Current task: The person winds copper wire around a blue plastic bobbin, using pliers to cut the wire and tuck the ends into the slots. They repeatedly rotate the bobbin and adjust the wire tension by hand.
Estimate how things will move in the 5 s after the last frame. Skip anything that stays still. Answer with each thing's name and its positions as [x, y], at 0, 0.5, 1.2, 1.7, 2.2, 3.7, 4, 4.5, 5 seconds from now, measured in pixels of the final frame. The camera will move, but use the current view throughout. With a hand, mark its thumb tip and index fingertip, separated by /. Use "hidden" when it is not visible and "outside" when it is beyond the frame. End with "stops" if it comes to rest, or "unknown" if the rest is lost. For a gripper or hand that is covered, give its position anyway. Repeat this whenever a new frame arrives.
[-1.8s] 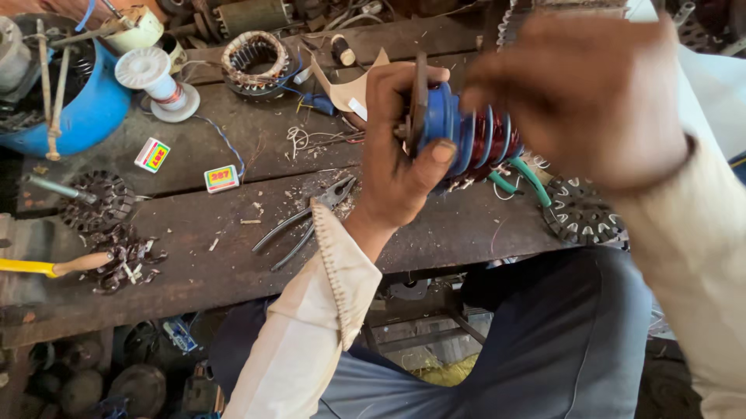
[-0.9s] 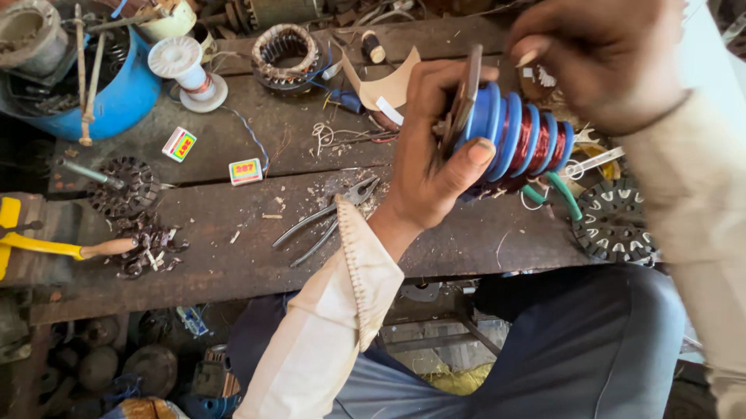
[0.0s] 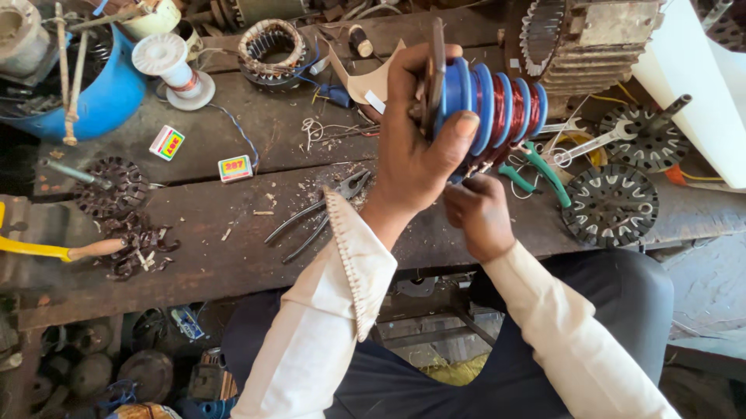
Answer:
blue plastic bobbin wound with copper wire: [484, 111] [487, 96] [493, 121] [500, 97] [499, 118] [511, 122] [510, 127] [512, 141] [504, 112]
left hand: [472, 123]/[447, 63] [472, 114]/[444, 52] [472, 125]/[457, 61] [489, 117]/[454, 53] [473, 126]/[466, 69] [498, 137]/[469, 67] [489, 141]/[471, 69] [499, 158]/[482, 87] [490, 124]/[455, 61]
right hand: [448, 184]/[451, 197] [546, 159]/[511, 157] [440, 129]/[441, 111] [493, 224]/[494, 219] [497, 48]/[489, 49] [542, 66]/[538, 68] [502, 64]/[504, 67] [468, 115]/[483, 93] [469, 243]/[461, 242]

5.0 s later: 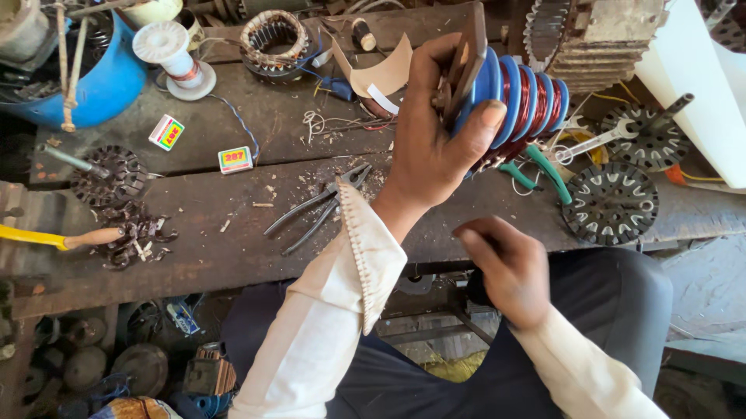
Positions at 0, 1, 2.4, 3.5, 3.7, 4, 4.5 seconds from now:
blue plastic bobbin wound with copper wire: [511, 102] [524, 127] [520, 112] [530, 109] [533, 110] [528, 97] [515, 76]
left hand: [497, 113]/[462, 51] [510, 145]/[491, 68] [501, 127]/[484, 64] [515, 124]/[495, 60] [514, 119]/[495, 56] [514, 105]/[489, 45] [503, 85]/[470, 28]
right hand: [470, 236]/[463, 236] [480, 98]/[479, 75] [513, 30]/[515, 33] [496, 62]/[491, 69] [472, 77]/[462, 77] [479, 75]/[455, 66] [480, 243]/[476, 232]

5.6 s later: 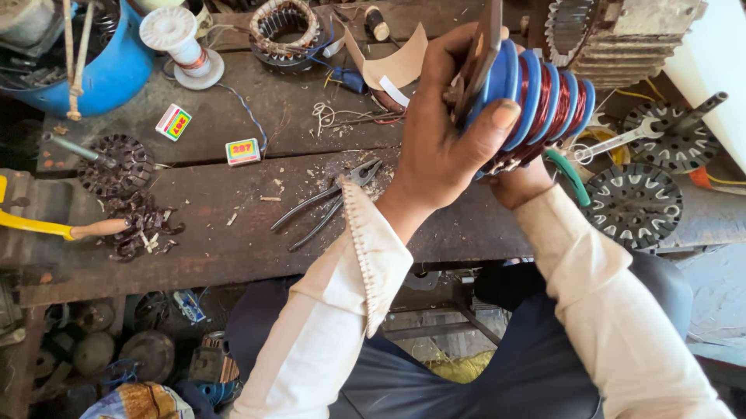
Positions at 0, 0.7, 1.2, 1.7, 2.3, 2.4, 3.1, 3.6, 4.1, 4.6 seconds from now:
blue plastic bobbin wound with copper wire: [532, 102] [531, 102] [534, 111] [539, 88] [554, 108] [550, 114] [559, 112] [547, 101] [552, 95] [536, 92]
left hand: [510, 114]/[485, 42] [521, 117]/[486, 42] [508, 123]/[497, 45] [527, 107]/[486, 37] [540, 136]/[505, 50] [537, 134]/[506, 44] [543, 128]/[512, 54] [527, 99]/[494, 64] [537, 100]/[503, 58] [530, 89]/[491, 47]
right hand: [475, 99]/[478, 87] [605, 118]/[614, 115] [485, 83]/[482, 77] [478, 218]/[478, 217] [567, 19]/[572, 9] [527, 33]/[529, 36] [505, 154]/[501, 162] [485, 196]/[485, 197] [527, 239]/[524, 213] [536, 237]/[515, 198]

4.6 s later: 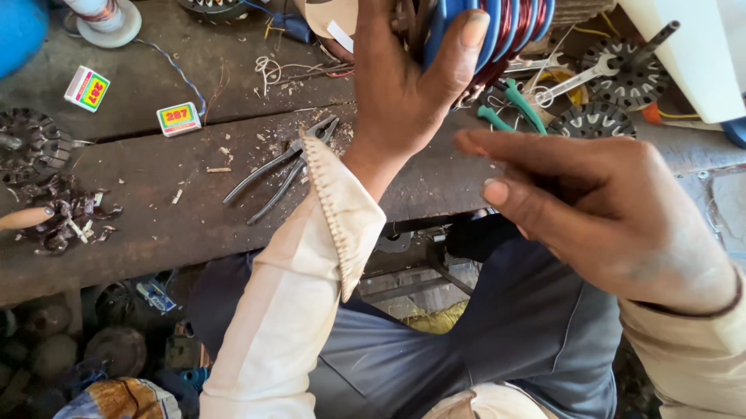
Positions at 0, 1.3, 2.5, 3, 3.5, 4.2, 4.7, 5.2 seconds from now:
blue plastic bobbin wound with copper wire: [490, 26] [466, 42] [487, 40] [445, 19] [516, 9] [484, 42] [504, 34] outside
left hand: [481, 22]/outside [465, 66]/outside [468, 45]/outside [405, 15]/outside [486, 20]/outside [462, 52]/outside [473, 47]/outside [459, 7]/outside
right hand: [495, 188]/[473, 149] outside [453, 74]/[450, 48] [468, 274]/[468, 273] [466, 223]/[468, 219] [477, 290]/[477, 277] [483, 117]/[480, 111] [448, 172]/[443, 174]

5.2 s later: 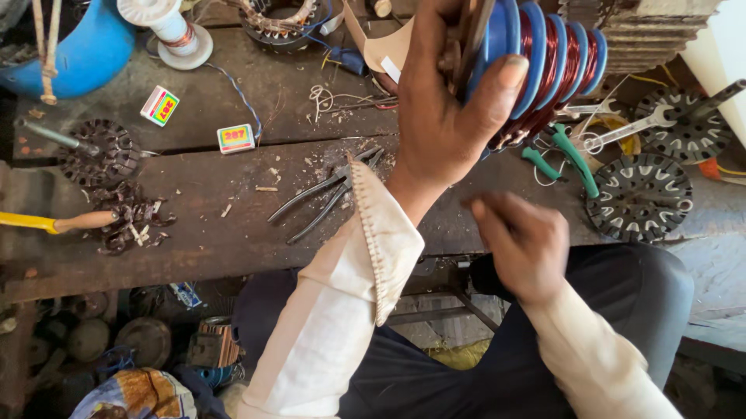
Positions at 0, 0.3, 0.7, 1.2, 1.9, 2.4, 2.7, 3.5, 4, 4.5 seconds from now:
blue plastic bobbin wound with copper wire: [536, 61] [548, 76] [557, 102] [544, 87] [543, 79] [565, 109] [563, 126] [577, 118] [537, 90] [576, 124]
left hand: [512, 74]/[480, 4] [531, 88]/[492, 12] [545, 106]/[506, 34] [526, 85]/[506, 23] [528, 79]/[497, 16] [550, 119]/[507, 38] [545, 128]/[522, 49] [558, 139]/[526, 47] [525, 108]/[486, 27] [557, 146]/[524, 56]
right hand: [481, 207]/[475, 208] [594, 155]/[583, 143] [600, 36]/[589, 22] [494, 77]/[500, 42] [471, 182]/[467, 185] [605, 15]/[608, 0] [481, 109]/[489, 86] [594, 8]/outside [485, 193]/[486, 184] [571, 19]/outside

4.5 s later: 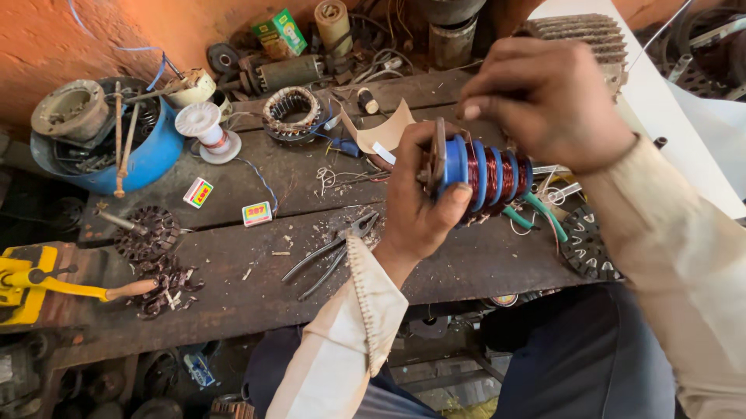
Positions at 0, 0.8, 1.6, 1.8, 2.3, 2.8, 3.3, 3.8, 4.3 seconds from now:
blue plastic bobbin wound with copper wire: [480, 175] [466, 145] [488, 156] [477, 153] [498, 169] [477, 152] [497, 165] [481, 160] [473, 144]
left hand: [463, 188]/[445, 135] [446, 150]/[433, 110] [470, 166]/[452, 119] [461, 160]/[441, 117] [480, 177]/[466, 129] [460, 160]/[439, 118] [478, 175]/[461, 126] [459, 167]/[446, 124] [456, 150]/[433, 110]
right hand: [469, 113]/[472, 98] [489, 283]/[485, 272] [456, 200]/[457, 188] [470, 256]/[472, 254] [496, 113]/[495, 108] [460, 218]/[459, 213] [500, 110]/[500, 104] [460, 204]/[460, 202] [473, 276]/[476, 263]

